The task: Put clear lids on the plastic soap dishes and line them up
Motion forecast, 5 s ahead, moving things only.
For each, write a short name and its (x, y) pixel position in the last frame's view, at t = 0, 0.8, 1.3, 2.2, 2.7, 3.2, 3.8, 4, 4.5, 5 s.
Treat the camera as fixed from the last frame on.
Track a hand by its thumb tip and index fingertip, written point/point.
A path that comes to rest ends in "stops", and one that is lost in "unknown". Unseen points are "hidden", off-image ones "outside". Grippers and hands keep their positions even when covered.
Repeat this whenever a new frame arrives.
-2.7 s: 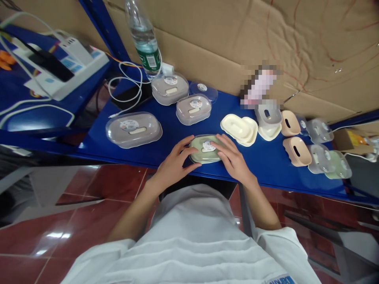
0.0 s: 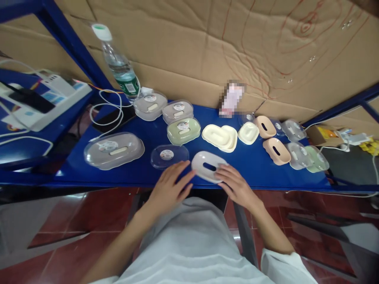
grey slotted soap dish: (209, 166) (206, 162) (206, 169) (202, 168) (202, 168) (199, 168) (200, 167) (200, 168) (198, 164) (197, 163)
small clear lid with sticker: (247, 118) (247, 118) (247, 118) (247, 118) (245, 126) (199, 165) (200, 164) (200, 164) (198, 161) (198, 160)
small cream soap dish base: (216, 136) (206, 180) hidden hidden hidden hidden hidden hidden hidden hidden
left hand: (186, 180)/(192, 172) (196, 175)/(200, 171) (196, 183)/(202, 179) (186, 178)/(191, 172) (183, 179)/(186, 165) (185, 178)/(191, 167) (188, 178)/(193, 166) (189, 179)/(195, 166) (187, 177)/(191, 166) (188, 175)/(188, 166)
right hand: (223, 184)/(215, 174) (224, 184)/(215, 178) (217, 186)/(210, 177) (245, 138)/(246, 130) (244, 139)/(246, 126) (211, 180)/(200, 167) (213, 179)/(204, 168) (210, 179)/(204, 166) (210, 176)/(202, 163) (206, 175)/(199, 161)

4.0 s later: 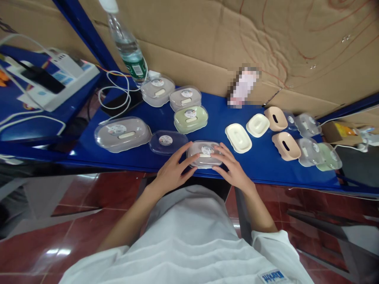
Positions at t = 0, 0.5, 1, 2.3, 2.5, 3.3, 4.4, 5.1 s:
clear lid with sticker: (168, 142) (168, 142) (168, 142) (168, 142) (168, 142) (168, 142) (195, 148) (185, 148)
grey slotted soap dish: (205, 156) (203, 152) (202, 152) (206, 152) (206, 152) (213, 104) stops
small clear lid with sticker: (205, 152) (204, 150) (203, 148) (206, 150) (206, 149) (213, 101) stops
large cream soap dish base: (238, 137) (238, 137) (238, 137) (238, 137) (238, 137) (238, 137) (236, 145) (225, 148)
large peach slotted soap dish: (286, 145) (286, 145) (286, 145) (286, 145) (286, 145) (286, 145) (286, 145) (236, 143)
left hand: (193, 167)/(200, 154) (192, 164)/(196, 154) (193, 163)/(193, 154) (194, 164)/(196, 151) (193, 164)/(195, 152) (189, 168)/(196, 161) (193, 160)/(197, 150) (182, 161)/(185, 150)
right hand: (214, 168)/(209, 155) (214, 165)/(207, 152) (211, 164)/(205, 150) (212, 166)/(210, 154) (213, 167)/(209, 154) (214, 143)/(210, 129) (256, 155)/(246, 146) (240, 159)/(236, 151)

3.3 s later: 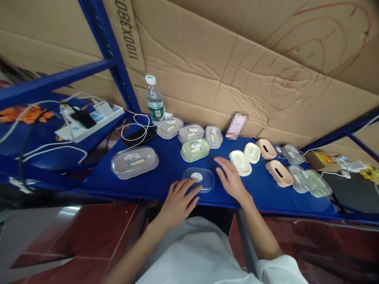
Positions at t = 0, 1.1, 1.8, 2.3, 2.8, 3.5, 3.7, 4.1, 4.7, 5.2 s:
clear lid with sticker: (198, 179) (202, 175) (192, 175) (207, 168) stops
large cream soap dish base: (240, 163) (235, 172) (226, 175) hidden hidden hidden hidden hidden hidden hidden
large peach slotted soap dish: (279, 173) (279, 173) (235, 171) (215, 173) (209, 173) stops
left hand: (195, 196)/(201, 188) (198, 187)/(202, 177) (189, 189)/(191, 177) (201, 180)/(204, 170) (203, 179)/(207, 169) (205, 183)/(209, 174) (207, 185)/(209, 173) (207, 185)/(206, 169) stops
right hand: (217, 170)/(213, 158) (254, 182)/(245, 173) (240, 186)/(237, 178) (222, 188)/(217, 180) (218, 187)/(213, 183) (220, 185)/(230, 164) (219, 185)/(221, 166) (220, 183)/(222, 166) (220, 184)/(222, 167) (218, 186)/(220, 168)

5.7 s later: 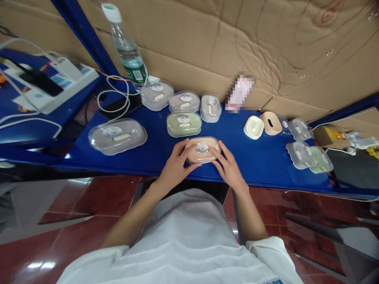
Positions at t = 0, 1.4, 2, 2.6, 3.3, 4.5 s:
clear lid with sticker: (203, 148) (199, 125) stops
large peach slotted soap dish: (203, 151) (199, 129) stops
small peach slotted soap dish: (271, 123) (271, 123) (271, 123) (249, 134) (221, 159) (204, 161)
small clear lid with sticker: (286, 126) (286, 126) (286, 126) (286, 126) (286, 126) (251, 136)
left hand: (199, 163)/(197, 147) (150, 139)/(144, 127) (184, 159)/(188, 147) (213, 170)/(221, 158) (209, 171)/(215, 167) (198, 173)/(197, 146)
right hand: (215, 161)/(211, 147) (215, 149)/(215, 131) (256, 138)/(257, 132) (253, 146)/(250, 138) (264, 142)/(265, 132) (250, 145)/(258, 135)

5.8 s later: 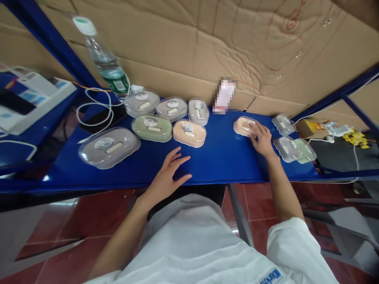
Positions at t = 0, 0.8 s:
small grey lidded soap dish: (288, 148) (231, 157)
right hand: (249, 135)/(251, 124) (228, 171)/(225, 155)

